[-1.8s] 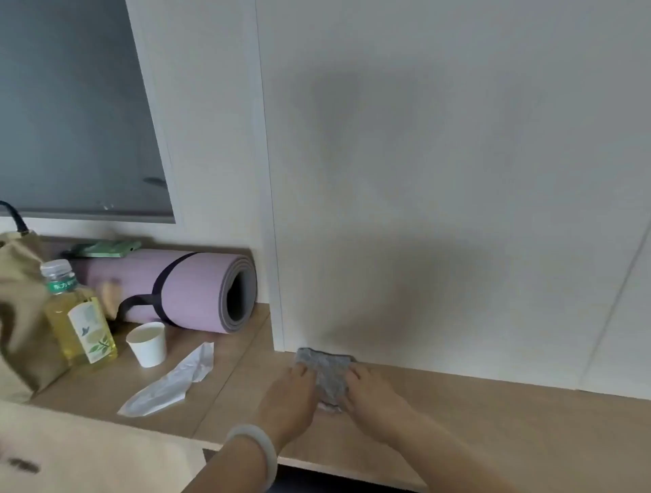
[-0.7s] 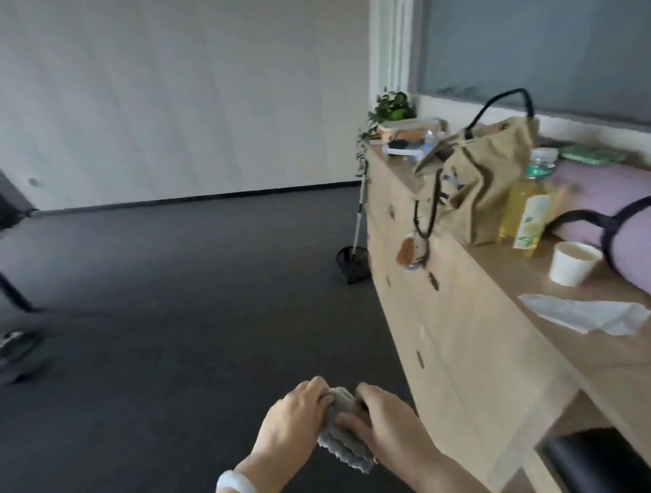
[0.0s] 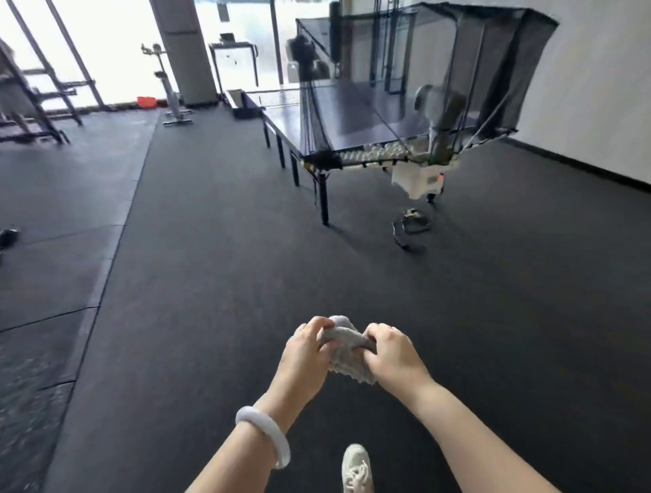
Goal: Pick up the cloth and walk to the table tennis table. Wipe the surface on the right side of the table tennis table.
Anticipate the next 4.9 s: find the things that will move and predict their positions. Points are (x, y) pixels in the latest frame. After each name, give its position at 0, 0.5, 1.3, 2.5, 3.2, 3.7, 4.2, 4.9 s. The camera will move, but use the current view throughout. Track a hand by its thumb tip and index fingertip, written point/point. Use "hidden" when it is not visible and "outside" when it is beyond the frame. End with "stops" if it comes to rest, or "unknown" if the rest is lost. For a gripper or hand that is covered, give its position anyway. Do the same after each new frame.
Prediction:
gray cleaning cloth: (347, 350) (246, 211) (240, 148) (281, 124) (308, 129) (311, 138) (304, 140) (304, 143)
left hand: (331, 344)/(335, 326) (241, 217)/(243, 194) (236, 148)/(238, 141) (283, 119)/(285, 120) (310, 125)/(310, 123) (307, 136)/(312, 134) stops
right hand: (363, 347)/(366, 348) (256, 211)/(257, 212) (247, 149)/(248, 151) (287, 123)/(287, 126) (313, 129)/(312, 131) (313, 137)/(314, 136) (311, 136)/(319, 137) (307, 141)/(315, 141)

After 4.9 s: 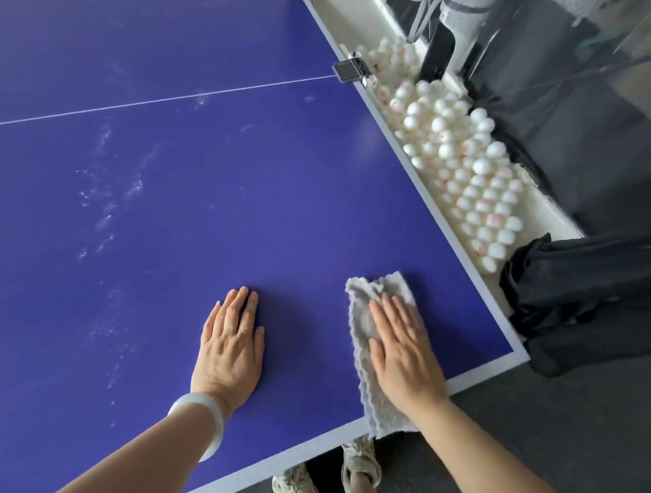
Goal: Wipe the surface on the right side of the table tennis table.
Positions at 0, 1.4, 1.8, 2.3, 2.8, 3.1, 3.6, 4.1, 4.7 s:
gray cleaning cloth: (390, 354) (398, 219) (385, 267) (377, 226) (366, 195) (384, 222) (357, 155) (335, 132) (306, 127)
left hand: (256, 326)/(247, 299) (328, 225)/(316, 211) (328, 224)/(315, 211) (326, 225)/(315, 211) (327, 227)/(317, 210) (306, 207)/(302, 187) (295, 181)/(278, 165) stops
right hand: (374, 336)/(376, 300) (384, 200)/(397, 174) (364, 265)/(355, 234) (363, 210)/(366, 188) (349, 182)/(359, 160) (367, 208)/(365, 185) (339, 144)/(346, 121) (321, 121)/(324, 101) (290, 119)/(287, 100)

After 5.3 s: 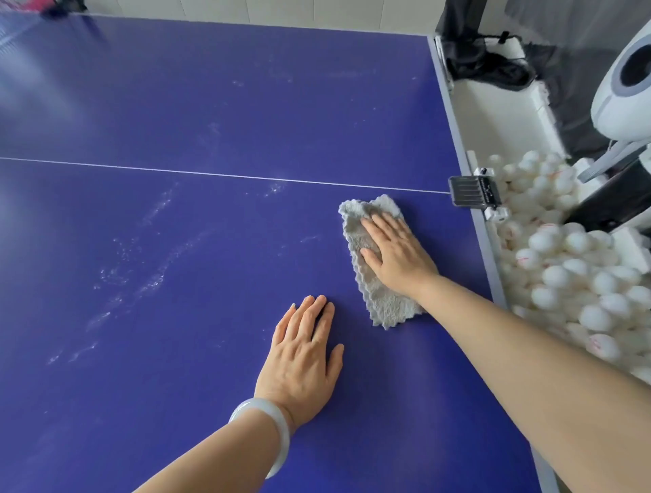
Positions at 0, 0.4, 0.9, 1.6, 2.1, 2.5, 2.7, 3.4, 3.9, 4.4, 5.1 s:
gray cleaning cloth: (384, 261) (463, 265) (432, 320) (358, 383) (348, 322) (304, 308) (339, 351) (362, 346) (359, 328) (366, 246) (357, 303)
left hand: (337, 344)/(325, 310) (337, 344)/(325, 310) (327, 339)/(326, 303) (370, 355)/(356, 313) (377, 305)/(372, 269) (325, 288)/(322, 256) (364, 330)/(357, 291) (391, 332)/(390, 291) (386, 331)/(389, 297) (388, 236)/(394, 207) (381, 291)/(384, 259)
right hand: (366, 249)/(369, 220) (448, 245)/(476, 226) (411, 298)/(425, 265) (420, 294)/(435, 266) (416, 291)/(434, 265) (420, 291)/(434, 266) (419, 293)/(434, 268) (416, 299)/(433, 271) (398, 247)/(414, 225) (403, 250)/(414, 232) (401, 255)/(418, 229)

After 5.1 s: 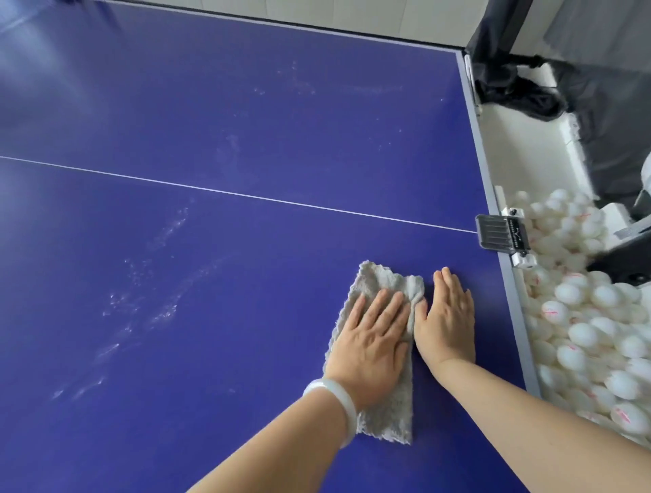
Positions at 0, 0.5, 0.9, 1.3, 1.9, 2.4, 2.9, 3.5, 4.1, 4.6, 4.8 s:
gray cleaning cloth: (376, 351) (364, 402) (314, 414) (333, 428) (233, 430) outside outside outside outside outside outside
left hand: (403, 342)/(407, 305) (394, 391)/(391, 346) (344, 395)/(321, 347) (363, 411)/(349, 361) (261, 413)/(248, 364) outside/(330, 455) outside/(329, 492) outside/(201, 439) outside outside outside
right hand: (422, 298)/(441, 271) (411, 295)/(440, 273) (409, 294)/(439, 273) (438, 405)/(458, 370) (416, 428)/(456, 393) (418, 428)/(457, 392) (420, 427)/(456, 390) outside/(413, 491) outside/(415, 489) outside/(412, 488) outside/(413, 488)

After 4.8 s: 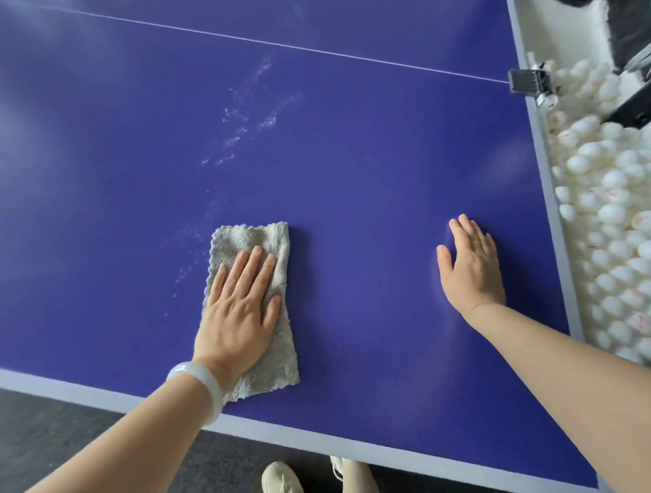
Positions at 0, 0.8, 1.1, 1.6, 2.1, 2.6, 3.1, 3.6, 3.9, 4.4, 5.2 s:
gray cleaning cloth: (251, 308) (293, 372) (134, 322) (208, 276) (244, 243) (221, 226) (196, 200) (243, 203) (199, 150) (230, 142) (253, 161)
left hand: (275, 296)/(270, 258) (318, 362)/(316, 318) (148, 302)/(126, 270) (228, 262)/(226, 227) (260, 234)/(268, 204) (242, 219)/(246, 186) (215, 193)/(223, 163) (263, 202)/(281, 174) (218, 142)/(216, 112) (247, 132)/(251, 108) (276, 157)/(282, 132)
right hand: (445, 247)/(458, 221) (345, 255)/(372, 228) (344, 255)/(373, 228) (344, 255)/(371, 228) (340, 253)/(372, 231) (346, 240)/(368, 221) (302, 164)/(322, 146) (306, 162)/(324, 148) (302, 164)/(323, 147) (302, 167)/(322, 149) (343, 110)/(363, 103)

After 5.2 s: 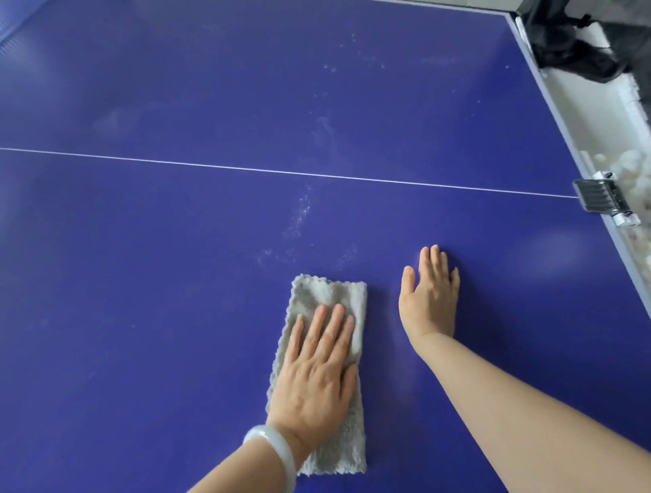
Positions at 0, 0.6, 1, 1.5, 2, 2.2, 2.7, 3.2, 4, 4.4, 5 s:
gray cleaning cloth: (321, 372) (283, 295) (352, 276) (286, 268) (323, 264) (361, 240) (251, 234) (231, 272) (243, 260) (175, 334) (156, 384)
left hand: (351, 364)/(350, 319) (304, 279)/(296, 244) (371, 269)/(377, 239) (303, 253)/(297, 220) (347, 256)/(353, 226) (389, 232)/(392, 202) (271, 218)/(263, 188) (251, 255)/(247, 224) (266, 249)/(260, 216) (198, 316)/(198, 279) (183, 360)/(178, 317)
right hand: (411, 268)/(429, 249) (407, 273)/(428, 254) (409, 272)/(428, 254) (417, 275)/(427, 255) (393, 229)/(412, 219) (395, 230)/(412, 220) (368, 234)/(398, 212) (357, 240)/(368, 218) (319, 272)/(331, 245) stops

